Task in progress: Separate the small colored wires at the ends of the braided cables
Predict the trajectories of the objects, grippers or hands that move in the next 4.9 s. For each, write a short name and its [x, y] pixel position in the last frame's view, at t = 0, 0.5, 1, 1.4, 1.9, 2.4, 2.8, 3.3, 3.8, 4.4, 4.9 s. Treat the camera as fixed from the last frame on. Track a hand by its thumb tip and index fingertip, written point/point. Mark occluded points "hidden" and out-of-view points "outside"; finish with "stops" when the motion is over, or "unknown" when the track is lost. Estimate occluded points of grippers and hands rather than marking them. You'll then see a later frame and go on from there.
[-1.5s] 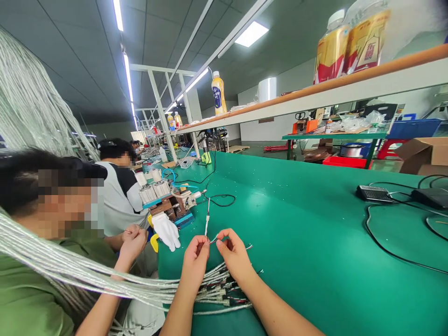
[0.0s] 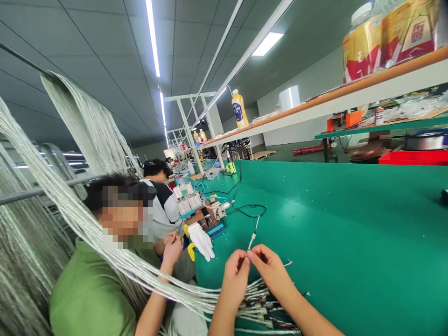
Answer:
braided silver cable with colored wire ends: [249, 249] [244, 249] [243, 248] [247, 249] [246, 247] [246, 247] [246, 248] [241, 246] [245, 249] [236, 247] [241, 247]
left hand: [249, 254]/[250, 261] [243, 250]/[245, 259] [245, 252]/[247, 259] [246, 252]/[247, 259] [248, 252]/[247, 258] [248, 252]/[248, 257] [249, 253]/[249, 259] [241, 249]/[245, 250] [246, 251]/[250, 256] [233, 248]/[242, 251] [239, 252]/[246, 254]
right hand: [249, 250]/[252, 259] [248, 253]/[251, 262] [250, 252]/[251, 257] [250, 252]/[253, 259] [250, 251]/[250, 254] [252, 253]/[253, 258] [251, 252]/[253, 257] [253, 252]/[255, 258] [256, 247]/[255, 248] [240, 244]/[242, 245] [240, 248]/[244, 252]

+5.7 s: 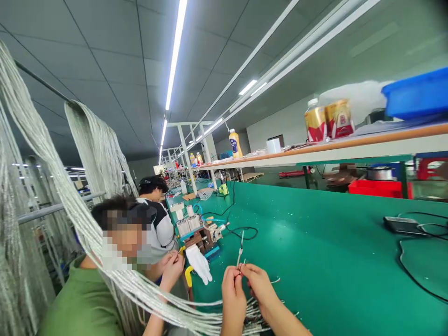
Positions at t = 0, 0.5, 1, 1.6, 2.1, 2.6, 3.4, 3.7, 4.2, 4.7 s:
braided silver cable with colored wire ends: [238, 265] [244, 267] [242, 268] [243, 267] [243, 270] [244, 272] [247, 266] [245, 272] [242, 271] [241, 265]
left hand: [239, 273]/[243, 280] [244, 272]/[249, 282] [242, 272]/[249, 280] [242, 274]/[247, 284] [241, 274]/[244, 278] [217, 252]/[215, 254] [226, 261]/[226, 264] [244, 275]/[248, 289] [205, 254]/[206, 262] [240, 272]/[237, 275]
right hand: [238, 264]/[241, 275] [245, 267]/[246, 278] [242, 262]/[245, 279] [244, 261]/[250, 282] [241, 264]/[248, 286] [245, 263]/[251, 275] [249, 260]/[252, 271] [250, 257]/[253, 274] [261, 251]/[260, 263] [258, 247]/[255, 248]

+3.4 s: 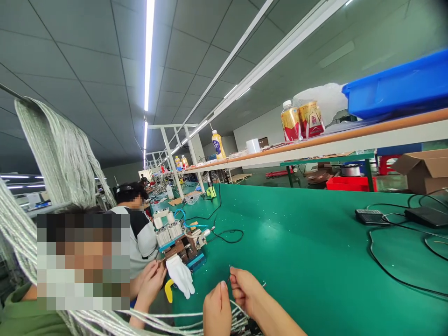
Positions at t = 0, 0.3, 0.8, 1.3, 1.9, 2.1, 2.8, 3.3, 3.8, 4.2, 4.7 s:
braided silver cable with colored wire ends: [230, 275] [228, 282] [224, 282] [223, 276] [228, 286] [229, 287] [228, 282] [226, 280] [226, 280] stops
left hand: [206, 273]/[207, 276] [226, 286]/[231, 301] [182, 268]/[185, 276] [222, 283]/[219, 287] [226, 287]/[228, 300] [227, 288]/[229, 301] [228, 287]/[230, 292] [227, 285]/[228, 290] [225, 285]/[227, 292] stops
right hand: [232, 269]/[235, 281] [232, 265]/[235, 284] [244, 257]/[244, 270] [240, 253]/[237, 255] [231, 278]/[232, 280] [233, 280]/[237, 279] [237, 273]/[233, 273] [229, 268]/[234, 275] [234, 271]/[233, 275] [235, 274]/[233, 276] [231, 266]/[226, 263]

